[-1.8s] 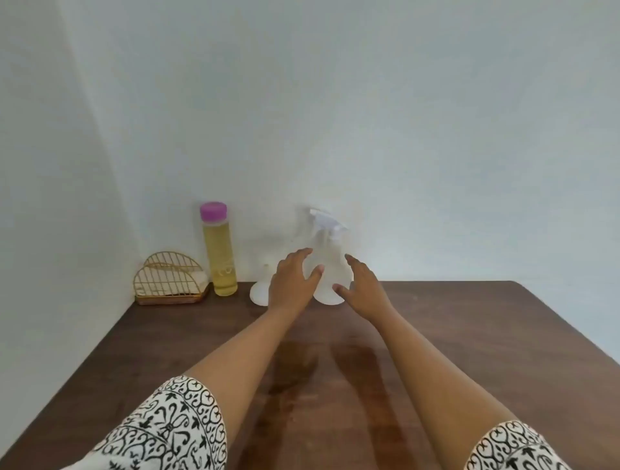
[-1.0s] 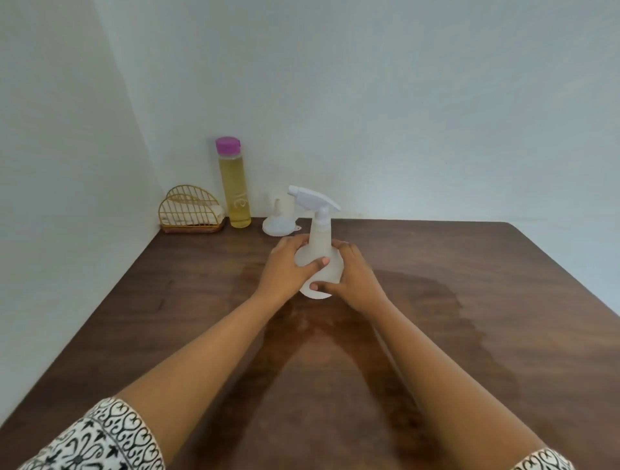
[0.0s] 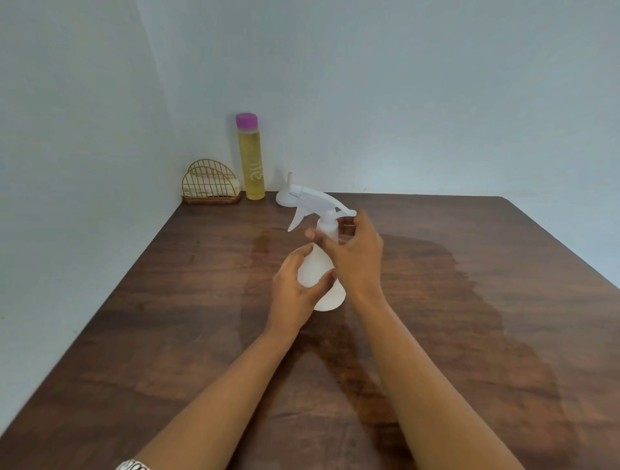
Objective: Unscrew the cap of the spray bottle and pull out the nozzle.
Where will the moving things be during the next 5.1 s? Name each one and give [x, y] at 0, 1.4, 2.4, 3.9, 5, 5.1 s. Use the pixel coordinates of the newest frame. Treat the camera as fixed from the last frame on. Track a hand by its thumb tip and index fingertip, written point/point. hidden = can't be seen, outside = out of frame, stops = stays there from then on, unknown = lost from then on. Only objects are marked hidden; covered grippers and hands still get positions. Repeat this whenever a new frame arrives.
white trigger nozzle with tube: [322, 204] [322, 205] [321, 204] [346, 117] [398, 16] [400, 11]
left hand: [335, 269]/[313, 247] [335, 265]/[320, 240] [336, 266]/[322, 242] [342, 269]/[327, 236] [329, 169]/[338, 170] [327, 164]/[337, 165]
right hand: [307, 226]/[334, 214] [329, 228]/[320, 219] [323, 226]/[320, 215] [329, 142]/[341, 138] [365, 24]/[371, 36] [366, 18]/[374, 28]

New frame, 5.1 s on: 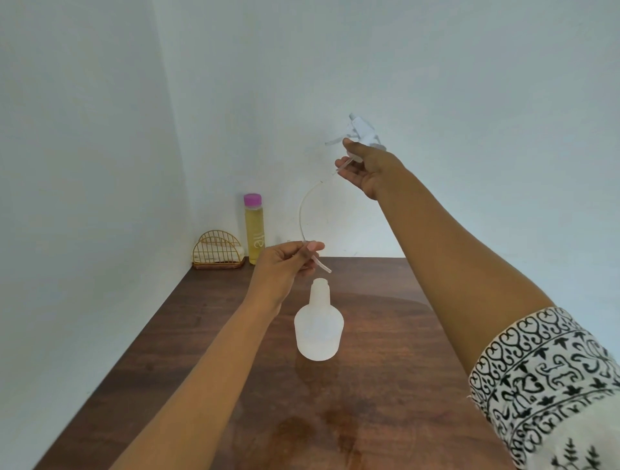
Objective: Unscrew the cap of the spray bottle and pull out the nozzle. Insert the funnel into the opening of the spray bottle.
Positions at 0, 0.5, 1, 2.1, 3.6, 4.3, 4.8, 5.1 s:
white trigger nozzle with tube: [364, 136] [395, 273] [398, 317] [384, 324] stops
white plastic funnel: [288, 260] [288, 260] [288, 260] [288, 260] [317, 242] [322, 248] [321, 259] [319, 265]
left hand: [315, 242]/[322, 242] [405, 383]/[407, 387] [421, 410]/[430, 435] [271, 308]/[259, 296] [295, 250]/[300, 254] [297, 239]/[298, 241] [297, 251]/[299, 253] [295, 257]/[296, 261]
right hand: [340, 143]/[346, 148] [386, 281]/[387, 280] [385, 322]/[393, 324] [313, 268]/[324, 262] [334, 261]/[341, 254] [319, 274]/[322, 262] [322, 274]/[334, 240] [317, 280]/[330, 248]

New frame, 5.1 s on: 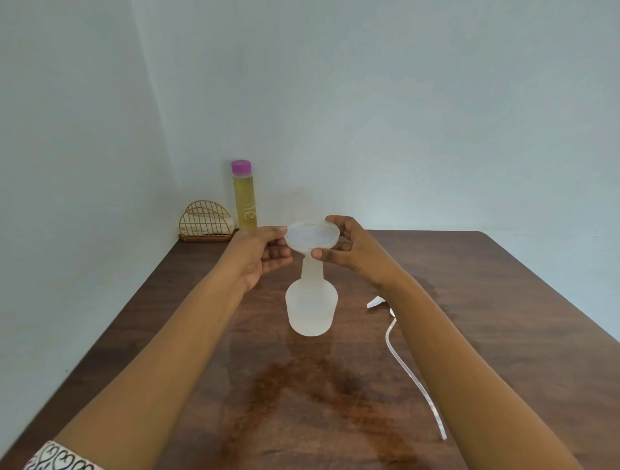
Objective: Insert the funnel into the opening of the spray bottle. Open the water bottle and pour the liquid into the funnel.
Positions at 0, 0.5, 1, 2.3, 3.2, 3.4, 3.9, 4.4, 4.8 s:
translucent white spray bottle body: [311, 301] [311, 301] [310, 319] stops
white plastic funnel: [312, 237] [314, 237] [313, 252] [306, 257] stops
tall clear water bottle: [245, 203] [245, 203] [245, 203] [245, 203] [224, 231] [212, 265] [227, 335] [235, 333] [229, 334]
pink screw cap: [241, 167] [241, 167] [241, 167] [241, 167] [219, 188] [203, 213] [218, 271] [211, 274] [216, 276]
left hand: [286, 228]/[287, 233] [296, 257]/[299, 254] [325, 324]/[307, 290] [190, 288]/[178, 275] [190, 288]/[179, 275] [186, 285]/[186, 273] [248, 321]/[233, 290] [243, 323]/[227, 295] [265, 316]/[237, 286]
right hand: [310, 254]/[324, 219] [307, 250]/[320, 218] [305, 270]/[317, 232] [228, 237]/[254, 226] [211, 240]/[232, 232] [198, 278]/[219, 262] [227, 356]/[240, 317] [186, 273]/[222, 246] [187, 280]/[209, 243]

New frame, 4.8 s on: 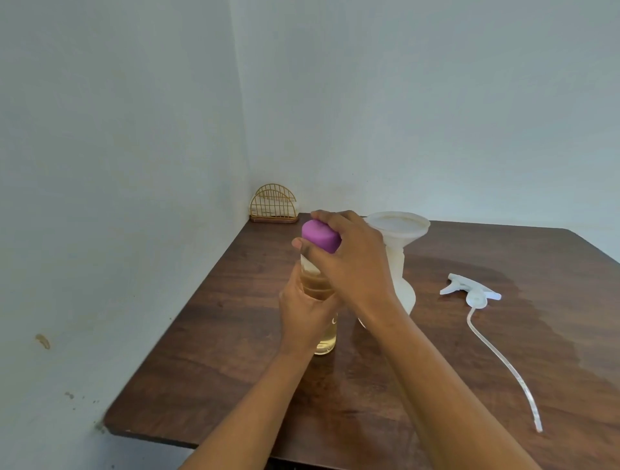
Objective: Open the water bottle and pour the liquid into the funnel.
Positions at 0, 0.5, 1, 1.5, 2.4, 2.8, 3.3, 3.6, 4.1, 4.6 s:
tall clear water bottle: [320, 296] [321, 299] [322, 300] [321, 299] [321, 300] [321, 300] [321, 300] [322, 300] [322, 300] [354, 312]
pink screw cap: [321, 235] [321, 237] [322, 237] [321, 235] [322, 239] [324, 237] [321, 232] [321, 233] [323, 235] [417, 239]
left hand: [354, 282]/[324, 254] [347, 288]/[331, 269] [348, 288]/[330, 268] [347, 286]/[329, 268] [348, 288]/[330, 268] [348, 288]/[333, 269] [347, 287]/[331, 266] [348, 287]/[331, 267] [350, 287]/[331, 265] [388, 310]/[364, 280]
right hand: [292, 239]/[307, 209] [347, 211]/[337, 189] [316, 229]/[291, 212] [324, 244]/[292, 211] [298, 234]/[326, 226] [278, 213]/[344, 212] [289, 202]/[346, 207] [313, 248]/[294, 218] [301, 251]/[322, 230] [404, 273]/[397, 219]

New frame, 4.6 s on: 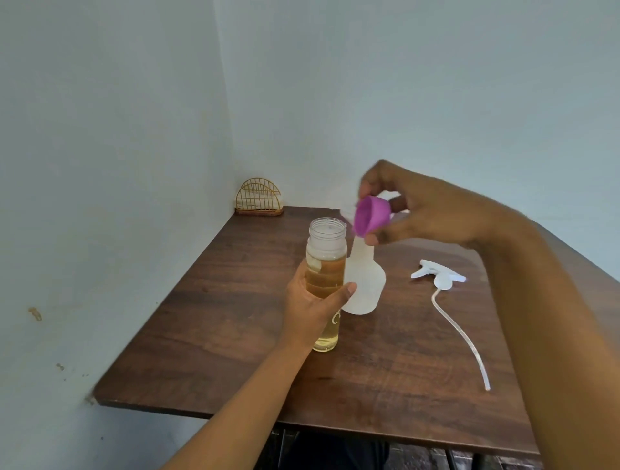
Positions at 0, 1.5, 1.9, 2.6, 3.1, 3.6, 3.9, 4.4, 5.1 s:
white plastic funnel: [350, 214] [350, 214] [350, 214] [371, 204] stops
tall clear water bottle: [325, 288] [364, 290] [375, 289] [445, 203] [437, 216] [431, 220] [431, 221] [432, 212] [433, 208]
pink screw cap: [372, 215] [464, 313] stops
left hand: [355, 284]/[335, 260] [308, 224]/[314, 223] [334, 191]/[336, 203] [342, 198]/[340, 205] [340, 200]/[338, 201] stops
right hand: [362, 246]/[357, 200] [335, 294]/[365, 258] [348, 291]/[374, 262] [417, 205]/[443, 181] [415, 225]/[432, 197] [417, 236]/[421, 197] [420, 238]/[419, 196] [431, 230]/[419, 188] [431, 226]/[416, 182]

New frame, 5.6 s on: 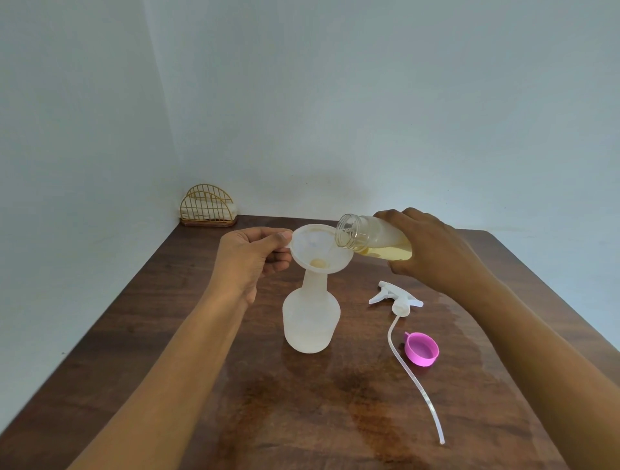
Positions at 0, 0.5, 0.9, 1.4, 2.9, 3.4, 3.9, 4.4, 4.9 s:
tall clear water bottle: [391, 241] [393, 239] [394, 237] [395, 236] [400, 232] [401, 232] [402, 230] stops
right hand: [387, 262]/[374, 212] [387, 260]/[372, 211] [389, 257]/[372, 210] [389, 256]/[370, 211] [389, 251]/[368, 207] [390, 252]/[369, 207] [393, 250]/[370, 206] stops

